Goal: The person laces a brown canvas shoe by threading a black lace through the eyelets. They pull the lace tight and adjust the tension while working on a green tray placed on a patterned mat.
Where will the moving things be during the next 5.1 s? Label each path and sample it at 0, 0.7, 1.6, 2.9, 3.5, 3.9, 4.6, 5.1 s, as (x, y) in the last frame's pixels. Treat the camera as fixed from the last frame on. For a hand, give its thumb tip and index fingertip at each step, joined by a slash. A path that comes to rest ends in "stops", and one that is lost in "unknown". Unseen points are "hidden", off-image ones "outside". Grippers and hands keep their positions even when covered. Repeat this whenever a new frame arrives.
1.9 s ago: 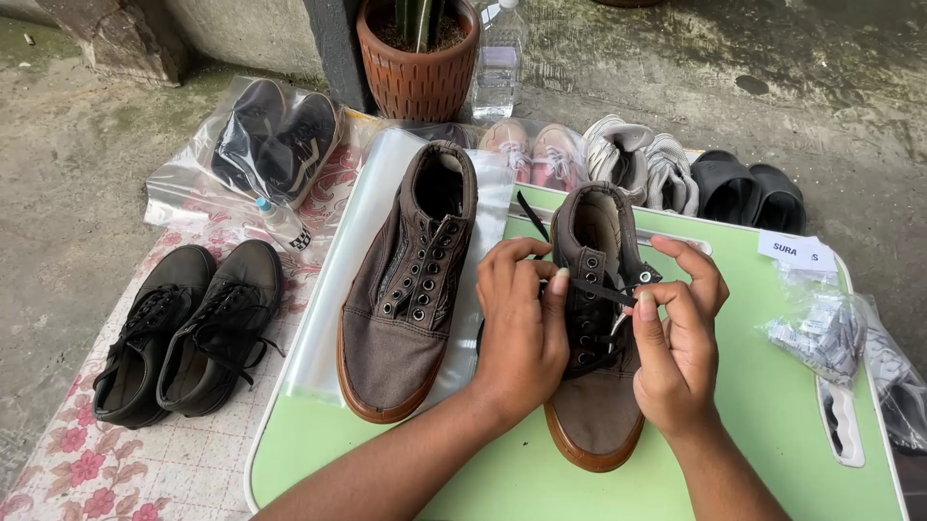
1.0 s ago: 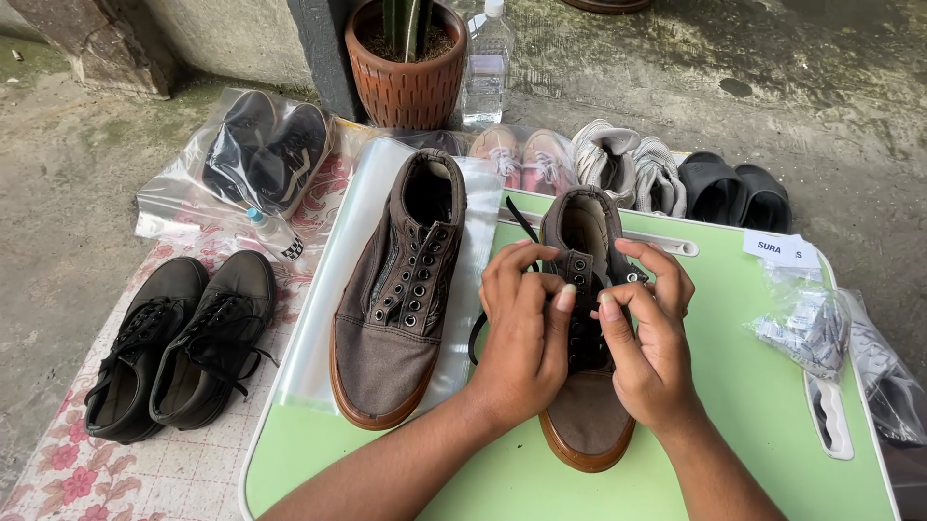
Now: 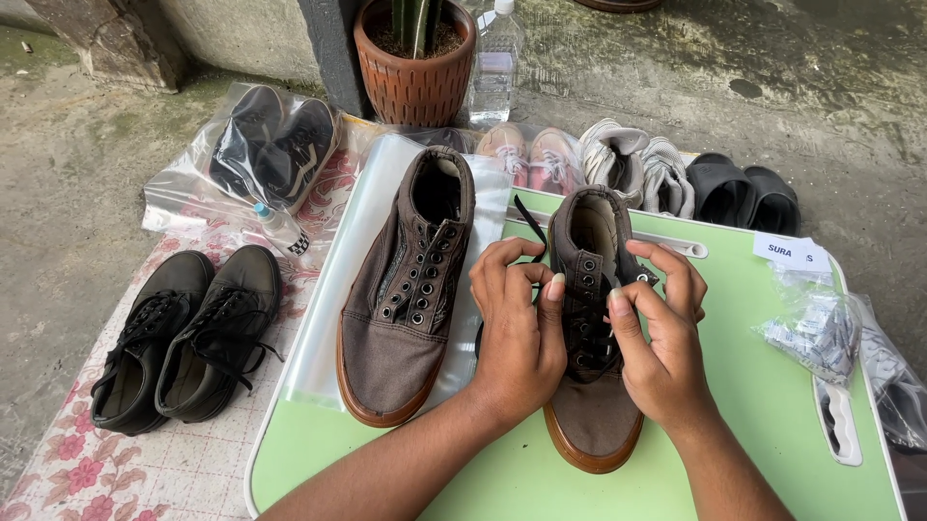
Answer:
black shoelace: (587, 318) (591, 322) (595, 322) (594, 323) (602, 323) (600, 320) (610, 302) (617, 295)
left hand: (554, 282)/(550, 290) (588, 302)/(580, 293) (587, 302)/(580, 302) (585, 295)/(575, 300) (596, 304)/(596, 300) (593, 302)/(595, 300) (582, 306)/(591, 299) (583, 307)/(599, 299)
right hand: (616, 297)/(612, 324) (607, 313)/(586, 310) (608, 313)/(594, 318) (613, 308)/(603, 318) (617, 303)/(607, 309) (617, 300)/(612, 308) (646, 287)/(640, 271) (641, 293)/(651, 257)

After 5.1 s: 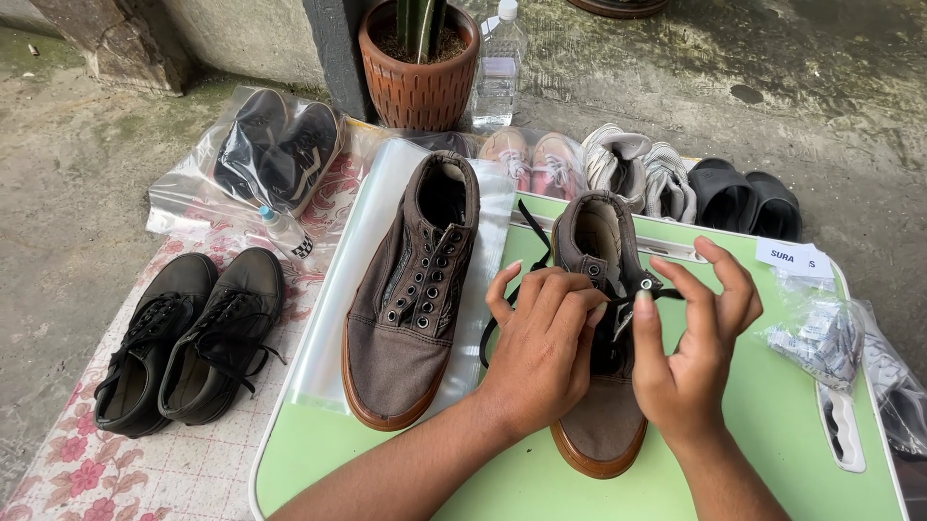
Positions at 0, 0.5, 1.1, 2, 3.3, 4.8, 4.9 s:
black shoelace: (620, 301) (602, 304) (609, 316) (596, 315) (598, 322) (611, 329) (611, 331)
left hand: (586, 313)/(602, 305) (574, 296)/(582, 264) (599, 312)/(600, 305) (559, 291)/(557, 292) (574, 298)/(574, 307) (611, 317)/(612, 289) (609, 319)/(608, 303)
right hand: (644, 299)/(654, 263) (630, 309)/(618, 307) (625, 308)/(614, 301) (620, 313)/(608, 312) (635, 304)/(613, 322) (617, 308)/(614, 320) (622, 305)/(616, 317)

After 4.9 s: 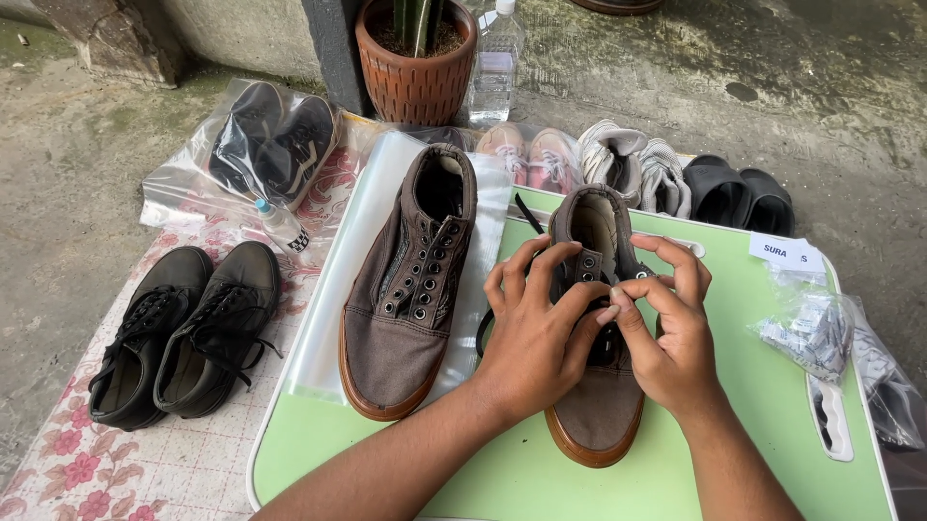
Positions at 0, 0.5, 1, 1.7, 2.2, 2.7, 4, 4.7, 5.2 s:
left hand: (606, 310)/(604, 294) (589, 299)/(592, 294) (594, 299)/(598, 292) (589, 308)/(602, 298) (599, 304)/(581, 298) (594, 301)/(578, 298) (596, 299)/(575, 296) (600, 296)/(568, 301) (606, 301)/(570, 302)
right hand: (619, 295)/(612, 307) (607, 331)/(620, 315) (615, 317)/(611, 309) (625, 309)/(641, 335) (615, 362)/(648, 319) (642, 329)/(637, 318) (629, 338)/(631, 340) (640, 327)/(649, 315) (647, 316)/(645, 311)

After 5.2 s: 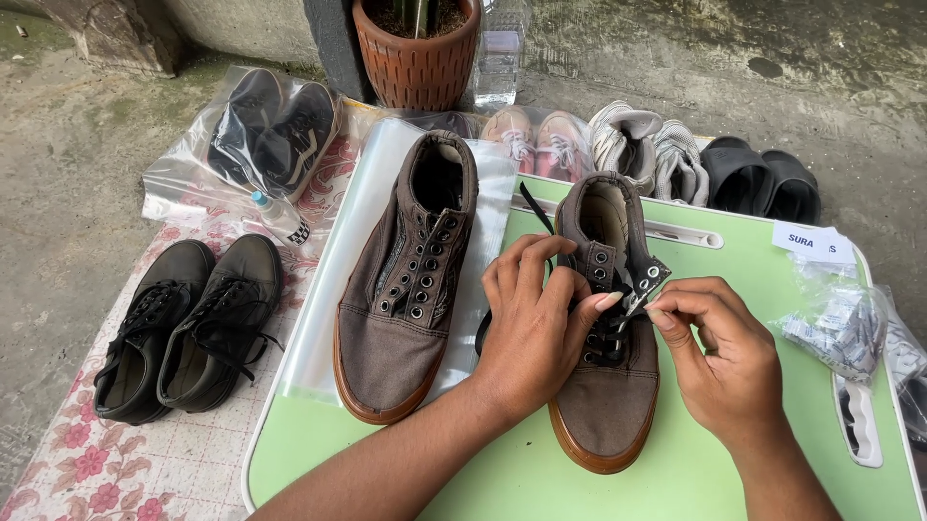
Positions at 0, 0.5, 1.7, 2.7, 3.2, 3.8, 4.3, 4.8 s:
brown canvas shoe: (604, 324) (603, 324) (598, 323) (615, 324) (624, 327) (613, 332) (598, 344) (606, 338)
black shoelace: (614, 324) (619, 321) (605, 323) (624, 344) (610, 316) (604, 330) (644, 323) hidden
left hand: (612, 299)/(574, 299) (612, 302)/(573, 302) (571, 284)/(557, 303) (628, 326)/(602, 293) (590, 293)/(581, 297) (585, 293)/(595, 297) (575, 287)/(599, 296) (624, 316)/(607, 280)
right hand: (658, 314)/(655, 308) (669, 323)/(689, 294) (659, 330)/(653, 301) (657, 298)/(637, 296) (653, 291)/(643, 296) (621, 327)/(618, 322) (769, 313)/(724, 333) unknown

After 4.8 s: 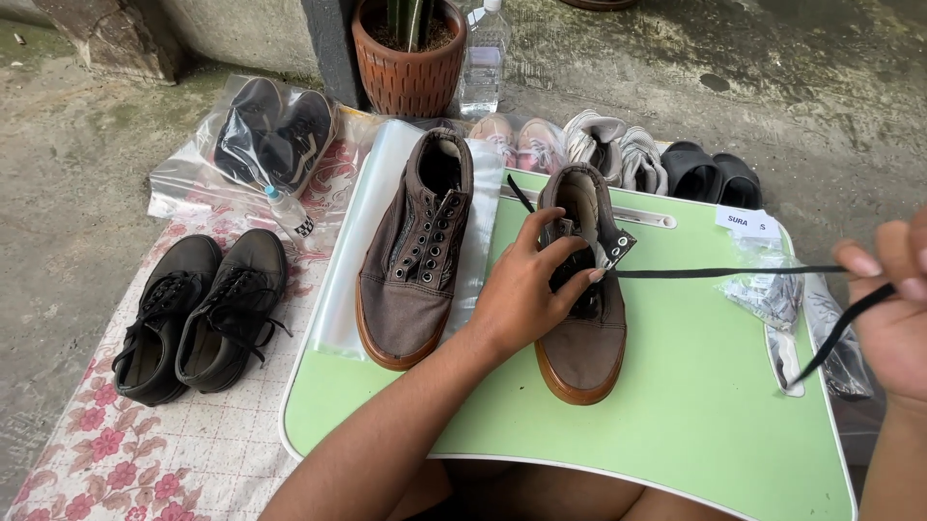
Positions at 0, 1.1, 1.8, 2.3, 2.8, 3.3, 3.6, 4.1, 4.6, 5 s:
brown canvas shoe: (582, 285) (647, 304) (647, 304) (647, 304) (604, 280) (594, 274) stops
black shoelace: hidden (641, 277) (708, 312) (631, 290) (592, 279) (591, 279) (613, 273) (639, 271) (588, 297) (582, 310)
left hand: (596, 273)/(582, 247) (533, 256)/(560, 262) (717, 229)/(680, 274) (598, 321)/(554, 323) (578, 252)/(543, 255) (569, 241)/(576, 218) (565, 288)/(575, 278) (626, 313)/(562, 332) (570, 326)/(549, 334) (574, 344)/(566, 358)

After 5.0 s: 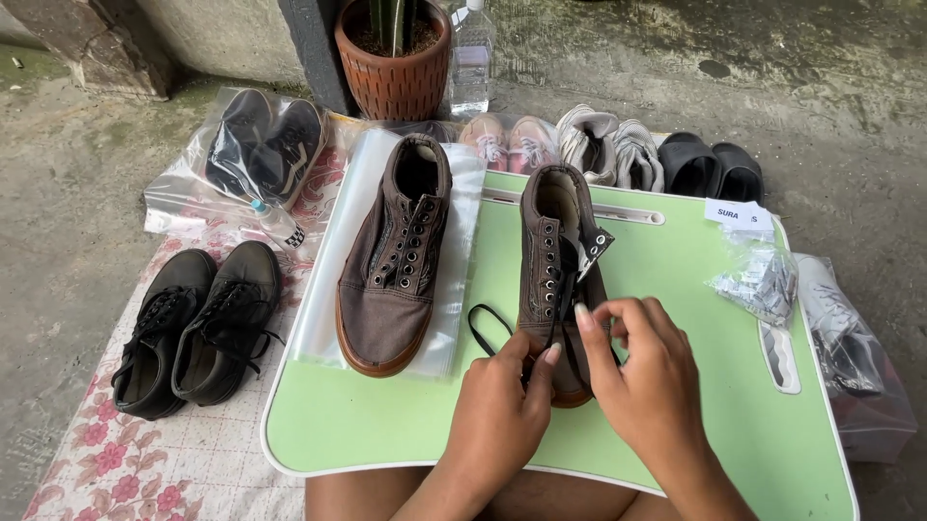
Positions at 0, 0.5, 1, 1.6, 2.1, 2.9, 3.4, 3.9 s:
black shoelace: (562, 318) (560, 326) (570, 332) (621, 324) (633, 401) (576, 292) (580, 300) (578, 272)
left hand: (553, 354)/(547, 368) (562, 366)/(549, 395) (573, 375)/(565, 409) (584, 311)/(600, 305) (626, 351)/(618, 357) (560, 297)/(562, 339) (547, 288)/(536, 265) (536, 229)/(515, 260)
right hand: (579, 325)/(596, 332) (556, 295)/(566, 312) (567, 301)/(565, 334) (675, 344)/(664, 394) (652, 339)/(659, 391) (581, 316)/(581, 355) (611, 292)/(606, 329) (649, 280)/(653, 319)

